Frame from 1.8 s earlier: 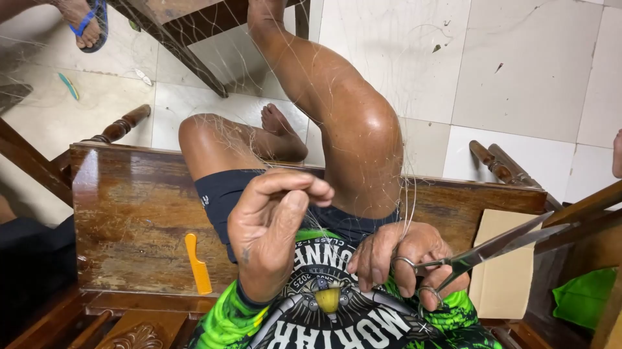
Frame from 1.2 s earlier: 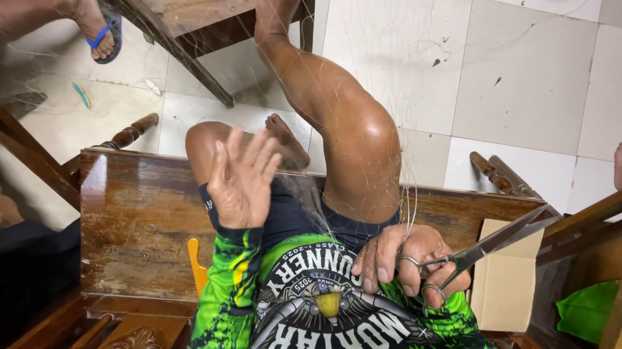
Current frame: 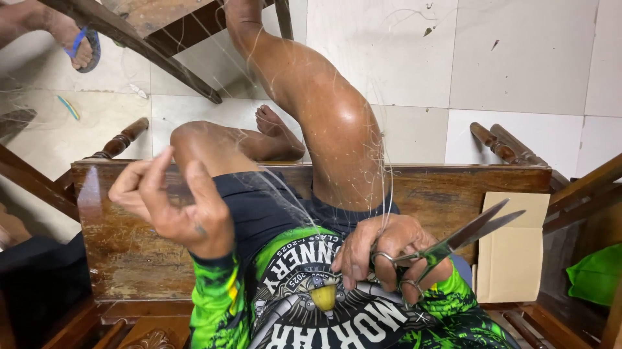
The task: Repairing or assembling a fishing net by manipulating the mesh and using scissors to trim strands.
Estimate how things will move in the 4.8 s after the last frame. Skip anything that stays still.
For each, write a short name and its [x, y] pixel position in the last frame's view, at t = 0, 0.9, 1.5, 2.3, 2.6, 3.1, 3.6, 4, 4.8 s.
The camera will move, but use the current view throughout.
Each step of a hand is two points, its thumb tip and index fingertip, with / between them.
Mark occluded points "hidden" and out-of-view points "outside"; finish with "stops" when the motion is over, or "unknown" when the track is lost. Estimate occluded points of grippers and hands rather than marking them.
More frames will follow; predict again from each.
metal scissors: [437, 251] [437, 255] [439, 250] [447, 249] [449, 249] [461, 232] [449, 230] [451, 229] [500, 239]
clear nylon fishing net: [296, 155] [306, 144] [299, 141] [293, 142] [298, 140] [289, 145] [286, 144] [289, 138] [289, 138]
left hand: [186, 161]/[170, 151] [282, 141]/[278, 105] [272, 148]/[281, 146] [265, 133]/[288, 104] [291, 122]/[300, 111] [277, 150]/[278, 142] [278, 158]/[280, 153] [306, 152]/[306, 150] [343, 148]/[347, 143]
right hand: [437, 278]/[381, 257] [426, 287]/[380, 287] [405, 293]/[390, 286] [411, 291]/[395, 286] [418, 294]/[397, 286] [425, 285]/[405, 275] [415, 281]/[399, 271] [415, 277]/[402, 271] [444, 290]/[428, 287]

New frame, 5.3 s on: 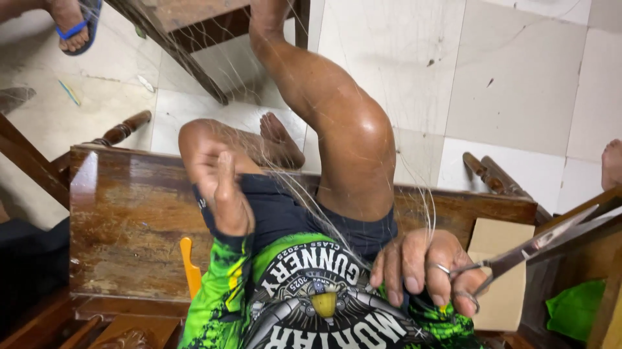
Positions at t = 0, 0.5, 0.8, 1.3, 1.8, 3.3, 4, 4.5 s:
metal scissors: [507, 262] [509, 252] [497, 252] [506, 255] [500, 249] [429, 240] [444, 248] [435, 250]
clear nylon fishing net: [306, 155] [304, 156] [305, 164] [311, 159] [304, 162] [259, 169] [242, 176] [243, 167]
left hand: [223, 156]/[219, 144] [215, 139]/[248, 106] [226, 189]/[211, 178] [278, 214]/[317, 185] [229, 166]/[240, 144] [181, 185]/[186, 189] [178, 196]/[185, 198] [166, 205]/[174, 209]
right hand: [467, 319]/[444, 309] [470, 315]/[445, 309] [467, 308]/[443, 304] [470, 312]/[447, 311] [461, 297]/[438, 294] [399, 285]/[389, 283] [409, 295]/[396, 289] [400, 293]/[389, 291]

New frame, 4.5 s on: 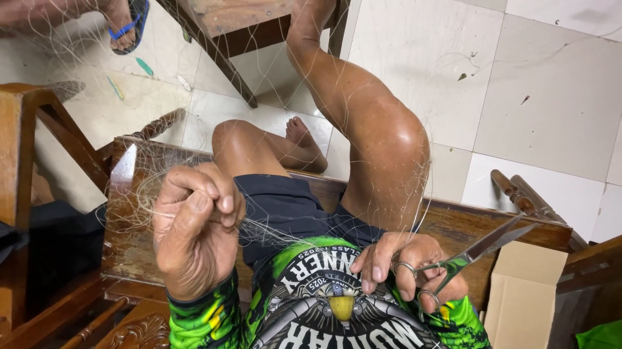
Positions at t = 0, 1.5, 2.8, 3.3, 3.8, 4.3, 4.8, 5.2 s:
metal scissors: [461, 261] [465, 271] [457, 270] [465, 264] [464, 261] [474, 251] [482, 234] [493, 241]
clear nylon fishing net: [277, 165] [303, 164] [339, 164] [346, 155] [344, 156] [333, 165] stops
left hand: [205, 194]/[212, 199] [225, 178]/[232, 174] [334, 239]/[335, 206] [367, 186]/[370, 191] [342, 182]/[346, 187] [321, 189]/[322, 191] [328, 196]/[330, 194] [323, 194]/[325, 191]
right hand: [422, 301]/[410, 299] [431, 311]/[413, 304] [423, 308]/[405, 302] [426, 304]/[412, 255] [428, 304]/[412, 254] [429, 292]/[417, 287] [436, 279]/[427, 268] [441, 285]/[427, 279]

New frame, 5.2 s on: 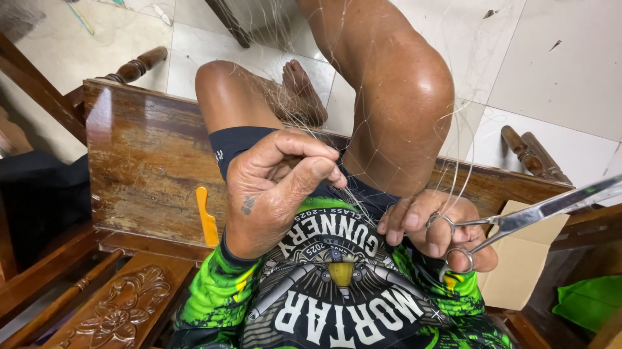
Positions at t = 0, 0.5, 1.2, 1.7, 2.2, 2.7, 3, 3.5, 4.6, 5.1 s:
metal scissors: [521, 219] [531, 222] [535, 225] [523, 214] [536, 249] [531, 257] [528, 252] [545, 230] [440, 252] [352, 233]
clear nylon fishing net: [340, 126] [341, 130] [342, 129] [339, 130] [340, 129] [352, 127] [356, 124] [346, 129] [315, 124] [310, 120]
left hand: [327, 162]/[330, 157] [321, 160]/[323, 160] [331, 160]/[331, 163] [320, 182]/[320, 189] [313, 194]/[318, 197] [336, 194]/[342, 196] [331, 194]/[338, 196] [328, 199]/[336, 198] [294, 207]/[299, 212] [289, 204]/[297, 206]
right hand: [454, 263]/[438, 255] [463, 264]/[442, 257] [464, 266]/[444, 260] [455, 256]/[439, 251] [461, 285]/[445, 280] [461, 292]/[441, 284] [458, 287]/[439, 280] [472, 267]/[474, 262] [393, 286]/[387, 269] [354, 275]/[348, 256]

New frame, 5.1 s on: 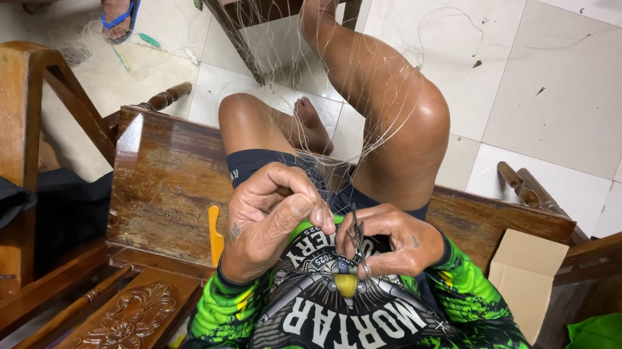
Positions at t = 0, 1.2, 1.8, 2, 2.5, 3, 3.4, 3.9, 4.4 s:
metal scissors: [357, 238] [329, 201] [325, 210] [325, 209] [330, 212] [333, 225] [332, 215] [324, 218] [317, 209]
clear nylon fishing net: [326, 131] [331, 119] [336, 116] [334, 112] [334, 115] [331, 117] [328, 115] [332, 117] [325, 118]
left hand: [306, 198]/[312, 202] [307, 198]/[308, 197] [297, 198]/[299, 199] [289, 200]/[291, 200] [302, 199]/[303, 200] [285, 191]/[290, 191] [290, 197]/[292, 199] [282, 194]/[286, 196] [276, 190]/[281, 192]
right hand: [358, 274]/[353, 260] [354, 232]/[359, 212] [358, 243]/[361, 223] [367, 243]/[370, 226] [363, 250]/[361, 235] [369, 258]/[367, 241] [367, 248]/[364, 232] [362, 254]/[360, 231] [366, 256]/[358, 237]

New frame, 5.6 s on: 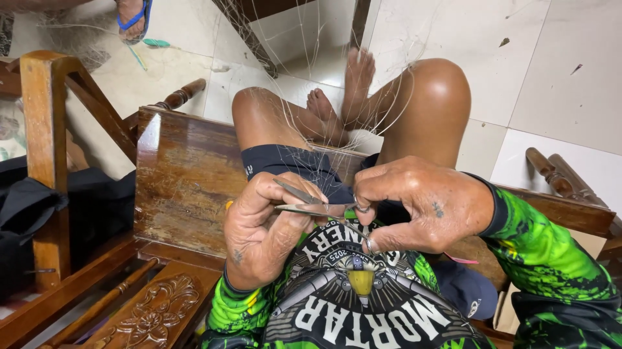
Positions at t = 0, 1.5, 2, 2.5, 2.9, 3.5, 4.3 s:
metal scissors: [326, 208] [483, 192] [446, 137] [540, 186] [586, 208] [557, 192] [498, 167]
clear nylon fishing net: [326, 121] [353, 134] [327, 139] [358, 143] [392, 142] [364, 150] [311, 142]
left hand: [299, 215]/[298, 207] [310, 182]/[315, 181] [304, 193]/[309, 192] [308, 171]/[309, 170] [372, 134]/[372, 132] [280, 222]/[273, 215] [297, 196]/[303, 183]
right hand: [363, 248]/[372, 228] [419, 246]/[398, 236] [411, 204]/[386, 202] [468, 237]/[469, 226] [511, 274]/[477, 264] [495, 258]/[457, 252] [453, 235]/[422, 235]

